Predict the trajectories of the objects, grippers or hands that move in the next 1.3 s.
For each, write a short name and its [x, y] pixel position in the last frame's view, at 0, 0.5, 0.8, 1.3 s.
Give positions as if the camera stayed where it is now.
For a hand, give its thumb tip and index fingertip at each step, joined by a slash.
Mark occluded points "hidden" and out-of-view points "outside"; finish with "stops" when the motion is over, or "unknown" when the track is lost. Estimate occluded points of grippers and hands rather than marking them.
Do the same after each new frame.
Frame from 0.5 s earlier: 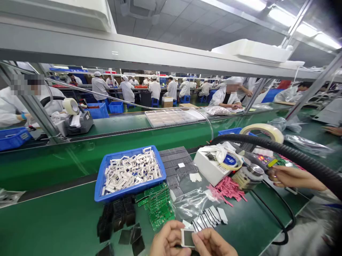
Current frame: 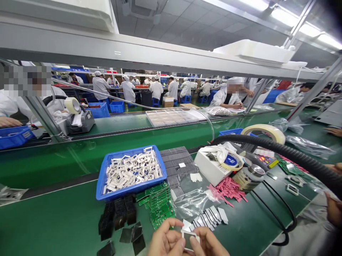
small white plastic display frame: [189, 239] [162, 213] [146, 200] [151, 201]
left hand: [186, 237]/[183, 228] [162, 207]/[162, 205] [144, 194]/[148, 193] [148, 196]/[149, 189]

